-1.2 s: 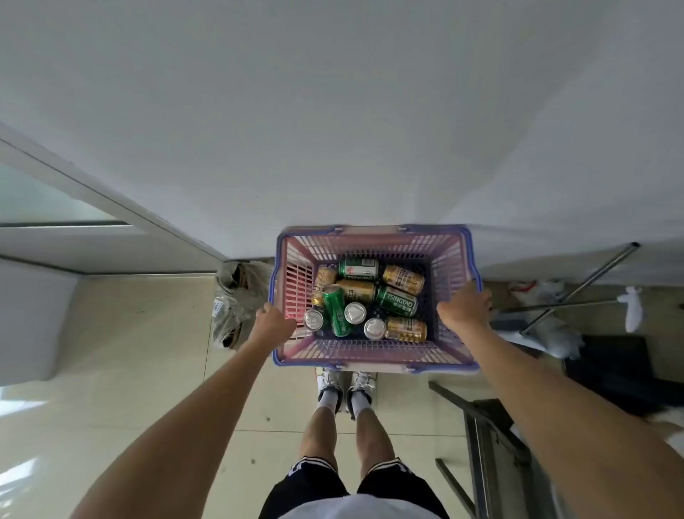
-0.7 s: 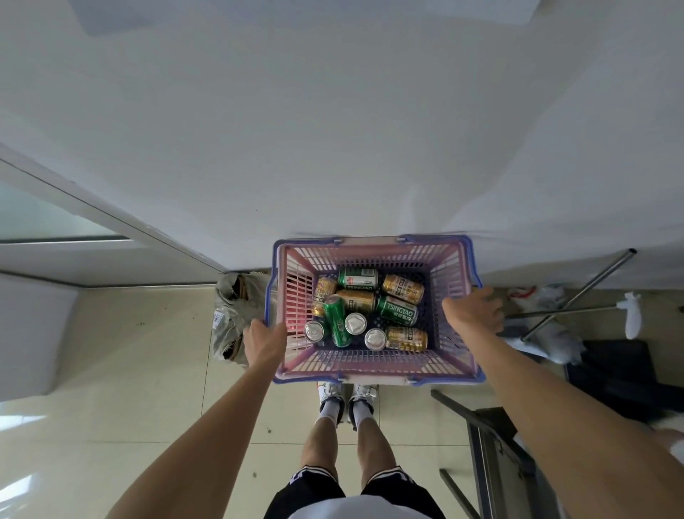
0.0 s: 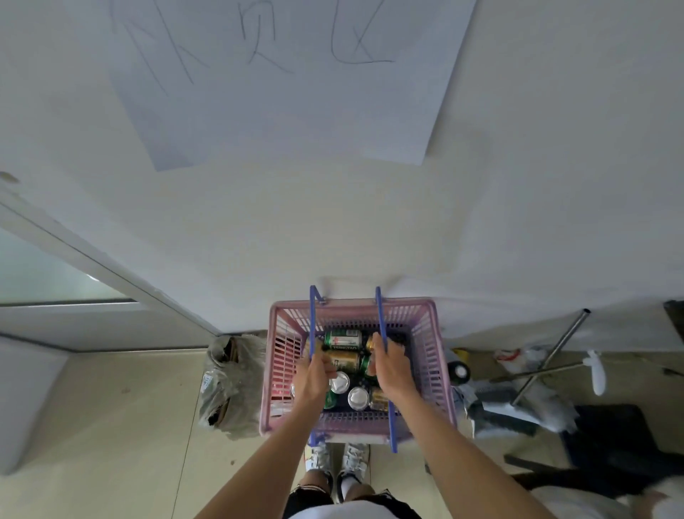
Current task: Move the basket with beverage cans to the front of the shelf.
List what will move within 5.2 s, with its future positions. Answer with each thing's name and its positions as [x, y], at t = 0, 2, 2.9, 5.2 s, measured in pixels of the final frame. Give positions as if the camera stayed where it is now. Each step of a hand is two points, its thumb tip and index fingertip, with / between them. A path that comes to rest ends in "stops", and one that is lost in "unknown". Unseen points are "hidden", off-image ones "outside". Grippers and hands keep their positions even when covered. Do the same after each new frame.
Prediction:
pink shopping basket with blue handles: [356, 371] outside outside hidden
left hand: [322, 351]/[333, 362] outside unknown
right hand: [376, 334]/[373, 357] outside outside unknown

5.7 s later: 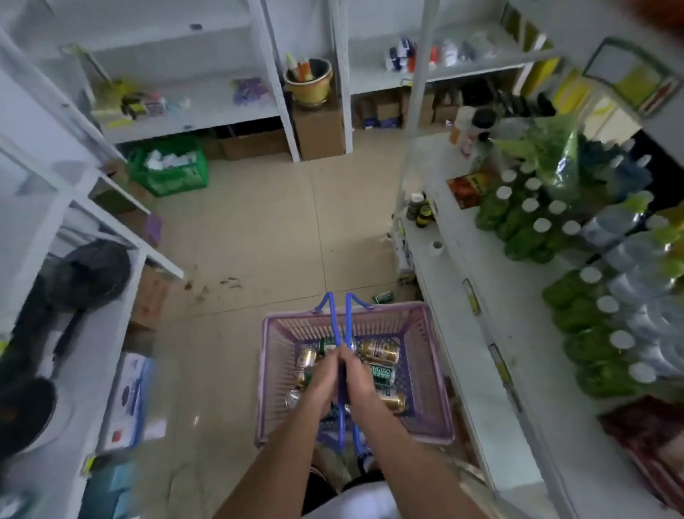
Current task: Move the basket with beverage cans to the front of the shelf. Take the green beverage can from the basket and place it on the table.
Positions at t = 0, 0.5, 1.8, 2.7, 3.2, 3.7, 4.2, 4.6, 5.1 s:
pink shopping basket with blue handles: [353, 375] [380, 331] [400, 396] [406, 392] [408, 384] stops
tall green Sprite can: hidden hidden [392, 385] [392, 385] [392, 385] [392, 385] [396, 383] [399, 384] [416, 372]
tall green Sprite can: hidden hidden [385, 400] [385, 400] [385, 400] [385, 400] [389, 398] [390, 394] [397, 383]
left hand: [344, 350]/[357, 364] [382, 314]/[378, 328] [393, 357]/[391, 361] [368, 347]/[366, 342] [385, 344]/[388, 336] [386, 374]/[408, 380] [390, 381]/[406, 390] [391, 382]/[404, 387] [408, 378]/[416, 376]
right hand: [338, 353]/[327, 369] [377, 314]/[361, 315] [410, 433]/[405, 431] [386, 449]/[393, 469] [395, 417]/[410, 430] [400, 395]/[409, 385] [398, 404]/[403, 403] [384, 397]/[397, 387] [393, 383]/[400, 383]

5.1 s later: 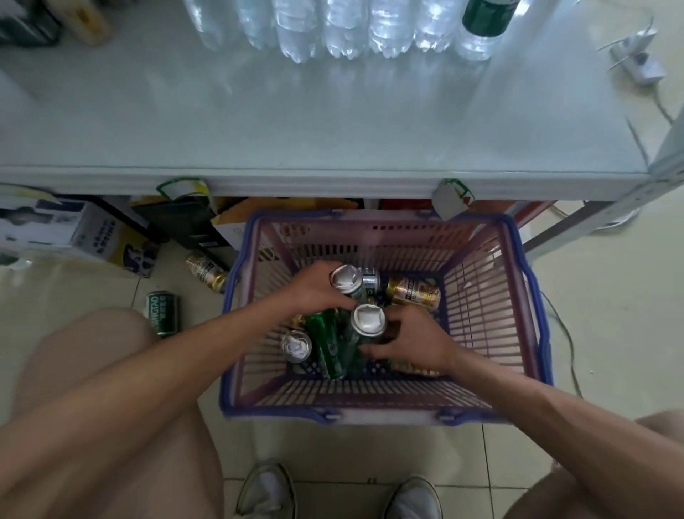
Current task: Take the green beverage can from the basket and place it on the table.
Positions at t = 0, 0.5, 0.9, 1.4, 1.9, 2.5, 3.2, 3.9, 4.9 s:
tall green Sprite can: [346, 285] [333, 230] [284, 97] [271, 67] [281, 64] [283, 55] [277, 25] [276, 17] [276, 17]
tall green Sprite can: [363, 337] [371, 258] [403, 128] [380, 56] [353, 41] [343, 57] [324, 14] [323, 8] [323, 8]
left hand: [356, 307]/[355, 286] [354, 238]/[344, 213] [284, 54]/[284, 48] [307, 46]/[276, 11] [309, 106]/[272, 60] [300, 114]/[279, 76] [290, 93]/[266, 59] [294, 111]/[281, 68] [315, 358]/[313, 318]
right hand: [361, 350]/[363, 331] [375, 244]/[370, 236] [423, 60]/[399, 105] [362, 24]/[390, 12] [328, 9]/[365, 7] [329, 121]/[344, 80] [331, 95]/[343, 78] [350, 109]/[342, 85] [323, 373]/[328, 357]

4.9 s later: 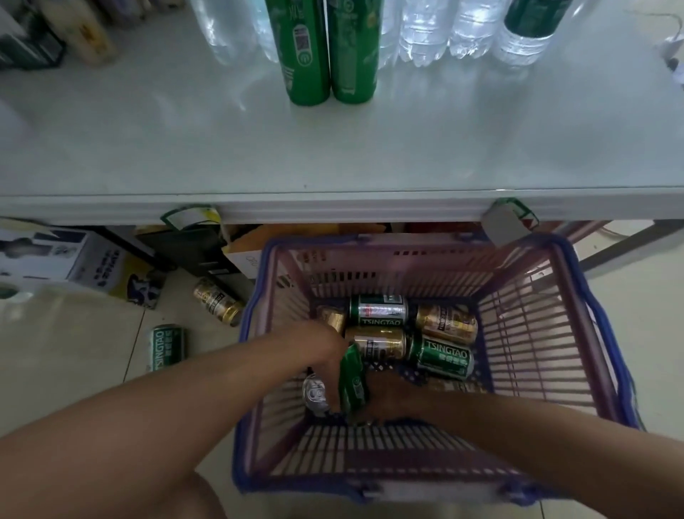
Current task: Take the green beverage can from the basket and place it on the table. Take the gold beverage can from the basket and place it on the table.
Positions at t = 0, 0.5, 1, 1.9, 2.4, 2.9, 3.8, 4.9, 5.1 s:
tall green Sprite can: [316, 393] [324, 337] [339, 232] [353, 84] [389, 78] [407, 39] [407, 19] stops
tall green Sprite can: [354, 382] [379, 331] [432, 184] [462, 84] [458, 75] [467, 44] [465, 20] stops
gold beverage can: [375, 344] [375, 344] [375, 344] [375, 344] [375, 344] [375, 344] [375, 344] [380, 357] [376, 373]
gold beverage can: [454, 386] [454, 386] [454, 386] [454, 386] [454, 386] [454, 386] [454, 386] [457, 403] [451, 408]
left hand: [342, 409]/[336, 357] [335, 395]/[340, 358] [354, 215]/[349, 184] [386, 67]/[354, 27] [403, 140]/[362, 99] [401, 141]/[390, 108] [393, 140]/[419, 134] [358, 370]/[364, 338] [377, 384]/[379, 345]
right hand: [349, 421]/[353, 399] [367, 367]/[379, 326] [400, 241]/[413, 203] [419, 143]/[443, 104] [419, 154]/[447, 111] [438, 114]/[468, 90] [465, 116]/[467, 97] [455, 410]/[459, 389] [456, 426]/[450, 405]

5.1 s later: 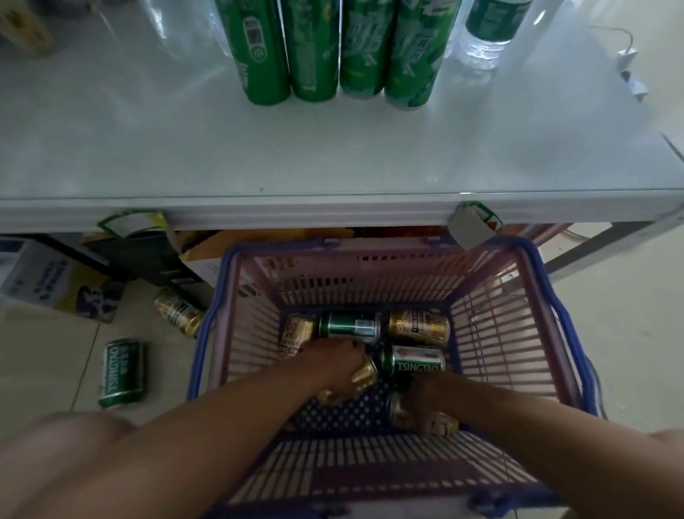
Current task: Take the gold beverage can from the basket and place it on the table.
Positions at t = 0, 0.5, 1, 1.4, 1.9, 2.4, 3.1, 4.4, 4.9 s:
gold beverage can: [348, 382] [340, 383] [384, 327] [409, 246] [376, 102] [388, 95] [444, 98] [481, 44] [482, 38]
gold beverage can: [424, 415] [403, 363] [471, 280] [538, 151] [537, 75] [523, 88] [534, 87] [555, 46] [553, 43]
left hand: [349, 394]/[351, 353] [350, 395]/[366, 355] [390, 347]/[409, 291] [391, 253]/[370, 208] [364, 78]/[330, 101] [386, 98]/[347, 105] [463, 158]/[425, 79] [461, 150]/[475, 85] outside
right hand: [429, 434]/[423, 411] [428, 391]/[399, 352] [484, 319]/[430, 260] [548, 187]/[483, 147] [507, 96]/outside [483, 111]/[516, 73] [496, 91]/[518, 83] [517, 82]/[574, 46] [509, 93]/[565, 54]

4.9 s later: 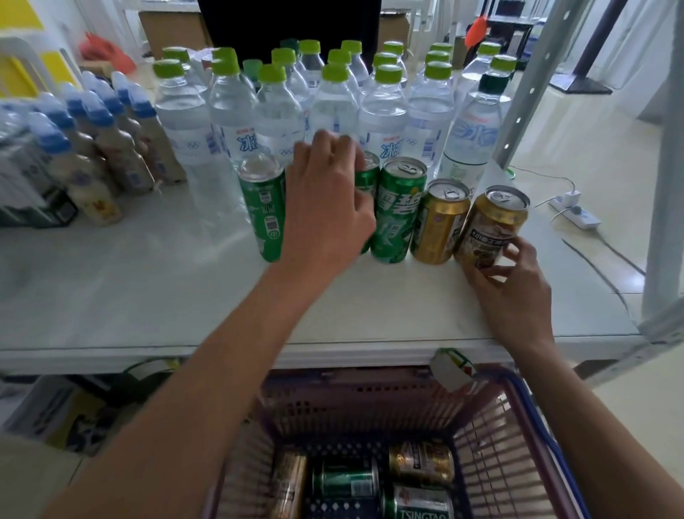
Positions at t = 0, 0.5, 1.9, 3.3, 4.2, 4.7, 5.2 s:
tall green Sprite can: [264, 209] [275, 227] [268, 195] stops
gold beverage can: [286, 484] [286, 484] [286, 484] [287, 499] [299, 514] [316, 429] [269, 261]
green Tsingtao beer can: [417, 504] [417, 504] [417, 504] [415, 509] [359, 475] [416, 339] [374, 268]
left hand: [351, 192]/[353, 167] [357, 194]/[366, 156] [319, 224]/[289, 200] [293, 495]/[301, 464] [312, 516]/[316, 478] [326, 391]/[304, 405] [263, 307]/[269, 269]
right hand: [466, 258]/[504, 231] [473, 264]/[508, 232] [482, 271]/[501, 252] outside/[415, 476] outside/[356, 460] [437, 362]/[400, 302] [358, 277]/[383, 241]

